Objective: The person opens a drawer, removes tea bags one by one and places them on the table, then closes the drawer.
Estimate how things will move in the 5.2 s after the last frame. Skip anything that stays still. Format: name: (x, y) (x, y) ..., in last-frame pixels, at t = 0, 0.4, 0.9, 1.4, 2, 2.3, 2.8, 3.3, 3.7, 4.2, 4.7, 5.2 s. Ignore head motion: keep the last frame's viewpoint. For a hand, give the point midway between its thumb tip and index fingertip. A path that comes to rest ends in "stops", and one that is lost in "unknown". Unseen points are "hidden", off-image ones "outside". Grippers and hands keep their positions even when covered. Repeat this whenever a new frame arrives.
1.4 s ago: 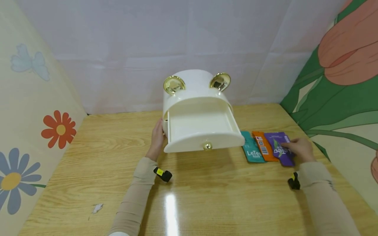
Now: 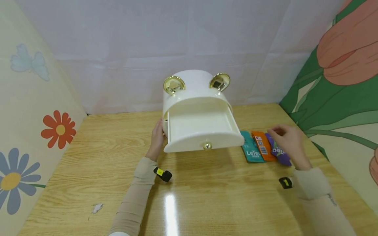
white arched drawer with gold knob: (203, 130) (203, 130) (203, 130) (203, 130) (203, 130) (202, 130) (202, 127) (201, 122) (199, 119) (199, 115) (198, 112) (198, 110)
right hand: (278, 130) (271, 129) (248, 143) (220, 154) (211, 149) (211, 148) (211, 140) (209, 134) (207, 129) (207, 122) (206, 115) (205, 112)

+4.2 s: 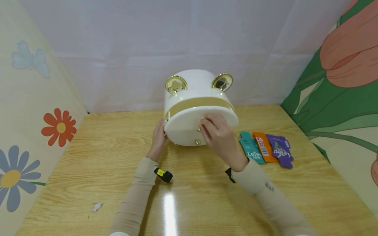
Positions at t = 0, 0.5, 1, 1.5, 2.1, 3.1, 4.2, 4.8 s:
right hand: (209, 123) (208, 116) (207, 113) (207, 124) (206, 132) (207, 128) (208, 137) (209, 143)

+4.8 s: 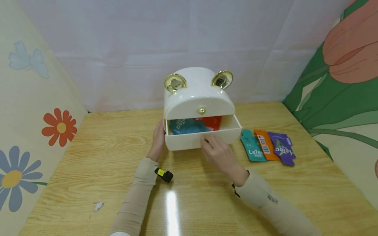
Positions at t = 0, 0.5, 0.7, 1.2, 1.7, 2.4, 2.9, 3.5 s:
white rectangular drawer with gold knob: (203, 132) (204, 136) (204, 137) (205, 140) stops
right hand: (210, 142) (211, 149) (211, 150) (211, 156) (212, 160) (214, 163) (219, 140) (212, 145)

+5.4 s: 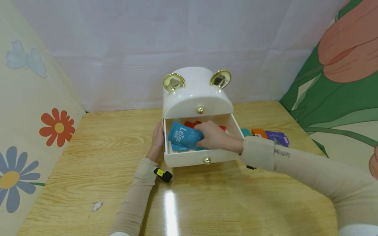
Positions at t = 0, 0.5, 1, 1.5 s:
blue tea packet: (188, 136) (188, 136) (191, 132) (205, 126)
right hand: (204, 141) (207, 139) (208, 136) (221, 132)

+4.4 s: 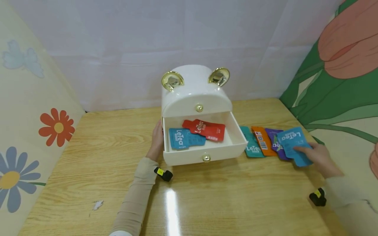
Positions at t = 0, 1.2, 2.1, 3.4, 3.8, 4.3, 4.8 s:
blue tea packet: (296, 146) (292, 146) (286, 134) stops
red tea packet: (206, 129) (206, 129) (206, 129) (206, 129) (201, 128) (200, 127) (200, 124)
right hand: (308, 145) (308, 146) (281, 120) (220, 136) (218, 135) (216, 132) (218, 131)

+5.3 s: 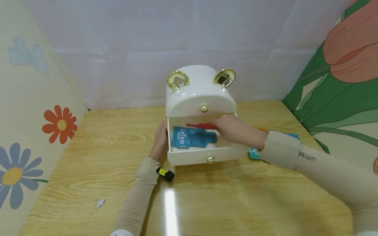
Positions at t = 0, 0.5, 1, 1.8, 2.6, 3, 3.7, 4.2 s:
red tea packet: (204, 126) (207, 128) (217, 126) (260, 125) (271, 149) (267, 158) (266, 166) (265, 169)
right hand: (225, 130) (227, 131) (234, 130) (272, 133) (282, 152) (275, 161) (277, 168) (278, 169)

